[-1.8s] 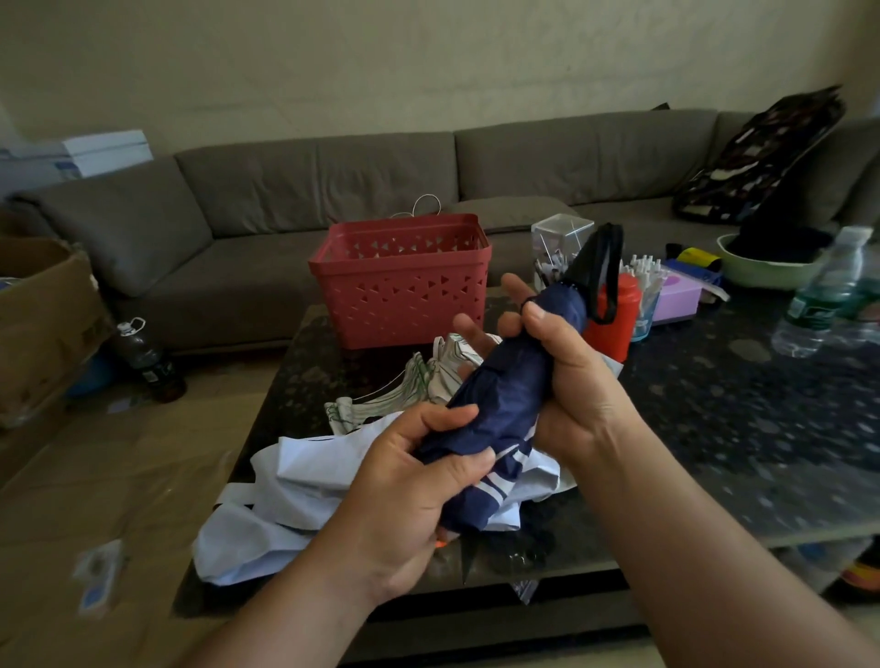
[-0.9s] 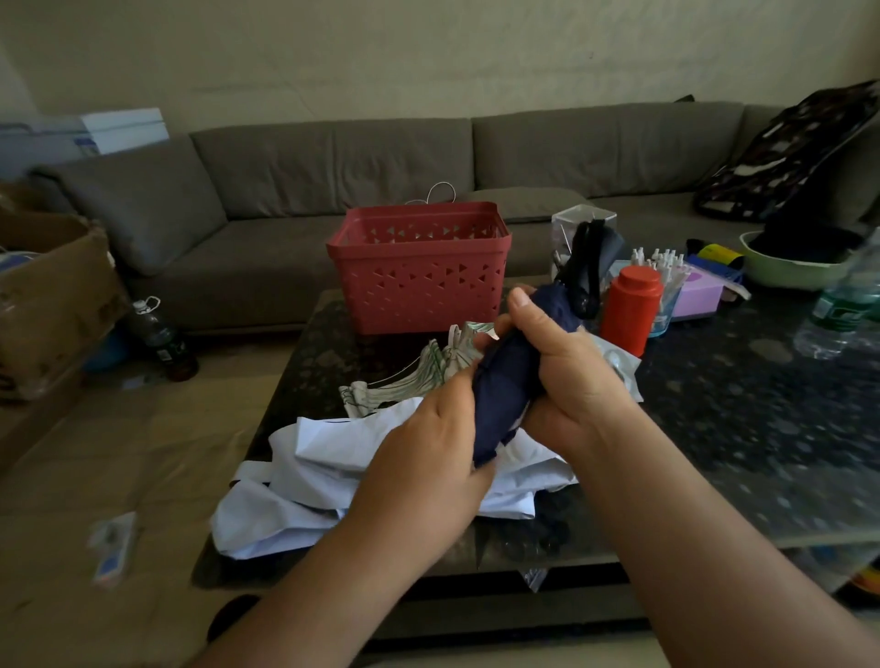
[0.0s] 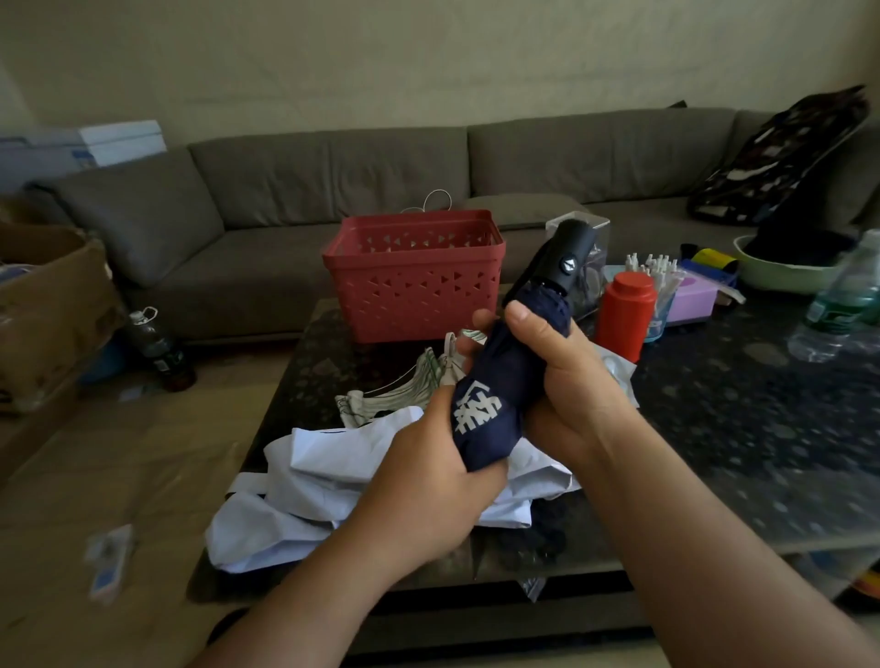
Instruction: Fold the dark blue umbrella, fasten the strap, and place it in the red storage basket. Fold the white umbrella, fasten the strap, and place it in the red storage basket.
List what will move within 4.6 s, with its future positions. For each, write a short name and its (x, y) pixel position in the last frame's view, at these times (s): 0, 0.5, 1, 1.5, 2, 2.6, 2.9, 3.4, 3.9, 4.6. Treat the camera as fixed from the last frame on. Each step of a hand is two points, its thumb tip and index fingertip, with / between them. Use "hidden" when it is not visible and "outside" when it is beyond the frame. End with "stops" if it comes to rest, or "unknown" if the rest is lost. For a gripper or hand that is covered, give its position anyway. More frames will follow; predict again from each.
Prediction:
dark blue folding umbrella: (506, 372) (511, 388) (457, 400) (455, 388) (444, 361) (418, 240) (416, 232) hidden hidden hidden
white folding umbrella: (351, 475) (351, 475) (351, 475) (351, 475) (351, 475) (351, 475) (351, 475) (351, 475) (351, 475) (406, 490)
left hand: (506, 453)/(492, 396) (524, 469)/(496, 400) (461, 479)/(458, 437) (359, 351)/(396, 360) (317, 343)/(338, 323) (337, 226)/(335, 222) (363, 245)/(362, 217) (361, 282)/(364, 286) (355, 330)/(364, 312) (442, 475)/(378, 415)
right hand: (491, 308)/(498, 303) (502, 344)/(522, 325) (573, 274)/(588, 272) (572, 331)/(557, 339) (561, 329)/(550, 319) (507, 228)/(505, 224) (478, 215)/(479, 220) (468, 274)/(481, 273) (474, 287)/(461, 269) (465, 501)/(454, 476)

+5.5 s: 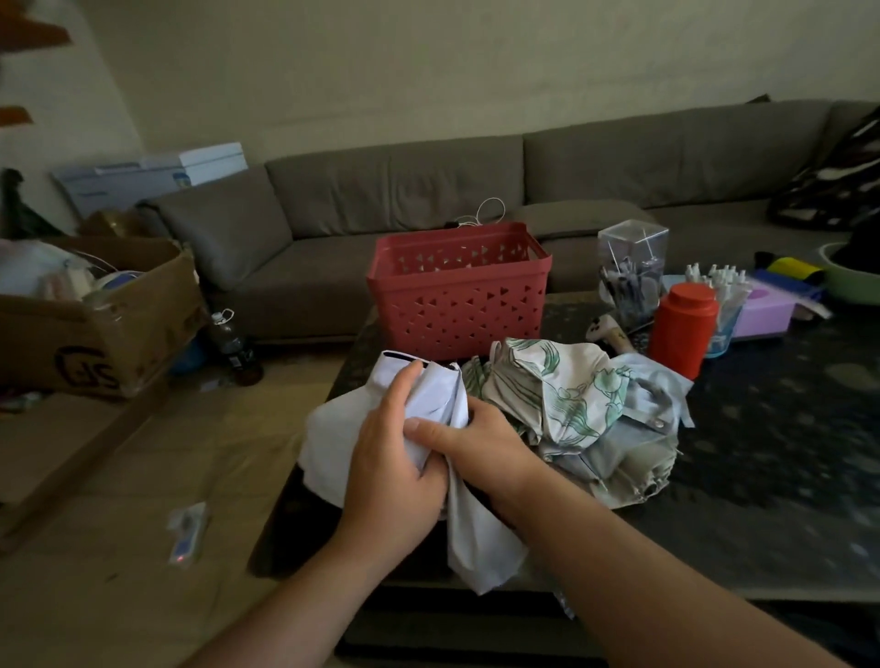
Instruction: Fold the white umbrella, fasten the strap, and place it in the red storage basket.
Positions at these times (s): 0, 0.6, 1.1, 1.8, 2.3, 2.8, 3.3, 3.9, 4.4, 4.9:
white folding umbrella: (419, 434) (534, 351) (497, 317) (449, 333) (470, 348) (497, 393) (531, 348) (548, 345) (504, 377) (488, 381)
left hand: (444, 438)/(423, 365) (448, 336)/(456, 313) (454, 288)/(461, 278) (422, 340)/(364, 294) (427, 349)/(390, 282) (437, 319)/(419, 286) (478, 350)/(461, 332) (472, 368)/(456, 318) (410, 218)/(412, 181) (351, 188)/(364, 182)
right hand: (413, 433)/(416, 415) (530, 331)/(527, 312) (491, 317)/(486, 284) (540, 318)/(535, 298) (533, 329)/(540, 308) (539, 326)/(531, 327) (588, 306)/(579, 317) (611, 296)/(619, 306) (575, 304)/(560, 319) (594, 309)/(556, 303)

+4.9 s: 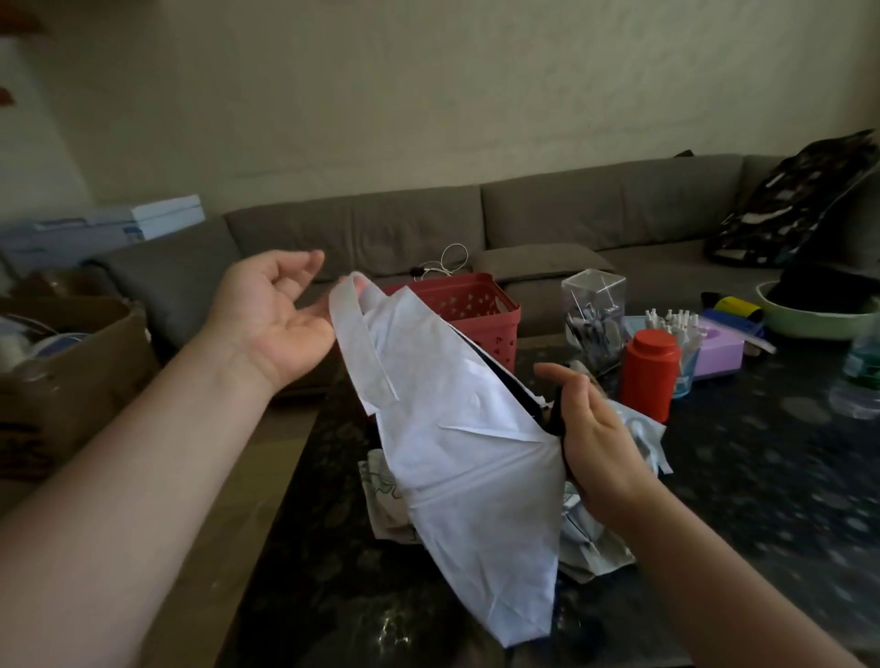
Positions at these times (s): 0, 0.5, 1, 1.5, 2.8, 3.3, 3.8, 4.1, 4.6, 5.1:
white folding umbrella: (467, 441) (480, 445) (468, 405) (409, 377) (451, 513) (448, 511) (436, 509) (434, 502) (411, 481) (398, 449)
left hand: (323, 265)/(335, 257) (302, 307)/(299, 305) (450, 408)/(354, 340) (411, 374)/(318, 389) (429, 473)/(459, 450) (428, 531)/(428, 464) (406, 555)/(403, 440) (404, 548)/(401, 446) (400, 505)/(393, 440) (401, 481)/(394, 430)
right hand: (571, 373)/(534, 368) (581, 359)/(532, 373) (592, 357)/(578, 341) (484, 395)/(512, 353) (442, 453)/(463, 455) (498, 424)/(513, 437) (538, 378)/(519, 405) (547, 379)/(541, 395) (540, 423)/(544, 376) (533, 402)/(504, 383)

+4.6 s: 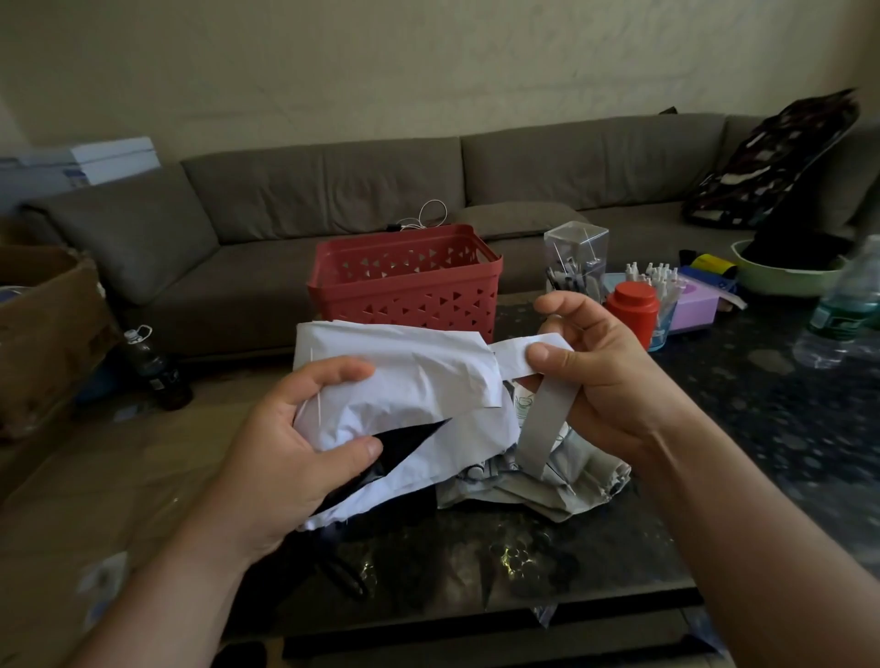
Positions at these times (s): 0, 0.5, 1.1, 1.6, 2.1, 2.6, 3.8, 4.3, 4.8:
white folding umbrella: (392, 420) (378, 389) (383, 411) (402, 412) (432, 392) (467, 416) (460, 311) (371, 366) (382, 430)
left hand: (380, 447)/(372, 377) (380, 423)/(373, 366) (418, 446)/(404, 366) (445, 422)/(423, 351) (385, 344)/(409, 334) (361, 397)/(364, 353) (410, 381)/(353, 374) (344, 357)/(288, 344) (355, 378)/(372, 379)
right hand: (527, 360)/(532, 312) (521, 337)/(491, 319) (418, 444)/(424, 399) (416, 409)/(426, 377) (449, 377)/(456, 350) (479, 374)/(473, 353) (457, 354)/(463, 328) (401, 449)/(388, 436) (424, 397)/(424, 354)

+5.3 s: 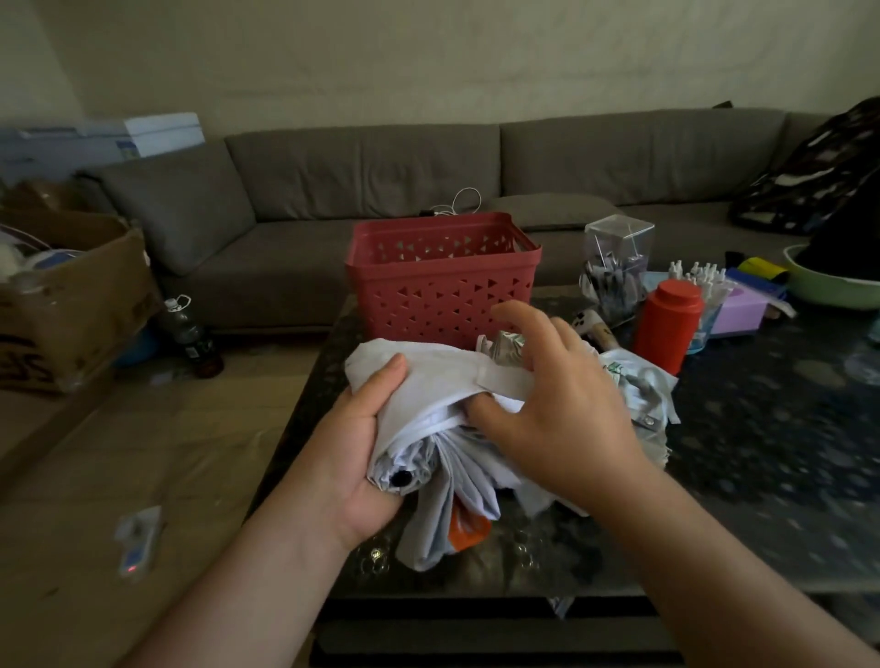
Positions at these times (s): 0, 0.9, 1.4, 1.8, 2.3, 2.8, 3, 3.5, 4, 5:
white folding umbrella: (433, 427) (415, 386) (415, 386) (418, 392) (462, 424) (481, 448) (484, 449) (461, 423) (489, 470) (503, 477)
left hand: (408, 357)/(441, 369) (394, 341)/(352, 325) (437, 389)/(368, 300) (420, 399)/(377, 304) (492, 460)/(435, 317) (518, 464)/(457, 340) (519, 441)/(465, 386) (487, 434)/(445, 350) (511, 439)/(467, 388) (497, 444)/(477, 342)
right hand: (463, 396)/(487, 320) (493, 357)/(497, 380) (507, 367)/(495, 365) (487, 411)/(498, 396) (472, 393)/(483, 315) (441, 394)/(470, 292) (440, 379)/(468, 291) (479, 354)/(480, 309) (456, 344)/(468, 340) (542, 290)/(530, 258)

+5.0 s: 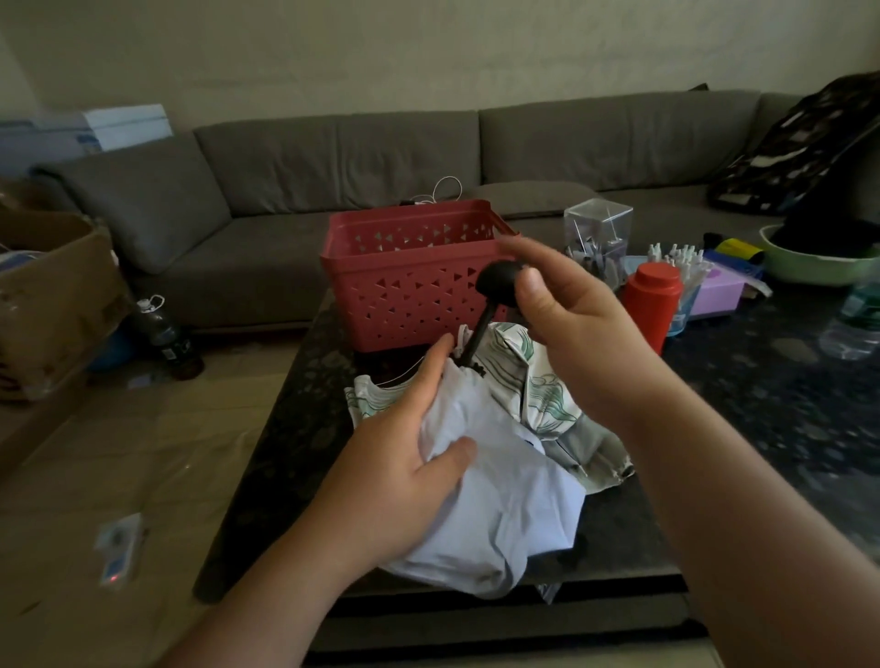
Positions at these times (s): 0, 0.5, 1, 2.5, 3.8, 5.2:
white folding umbrella: (481, 468) (474, 457) (476, 452) (431, 423) (382, 397) (427, 435)
left hand: (475, 435)/(450, 331) (471, 414)/(427, 308) (464, 420)/(426, 307) (441, 396)/(380, 290) (411, 364)/(371, 300) (409, 337)/(432, 340)
right hand: (515, 275)/(503, 243) (434, 363)/(438, 326) (524, 226)/(570, 175) (471, 324)/(474, 276) (419, 412)/(432, 360) (437, 445)/(414, 430)

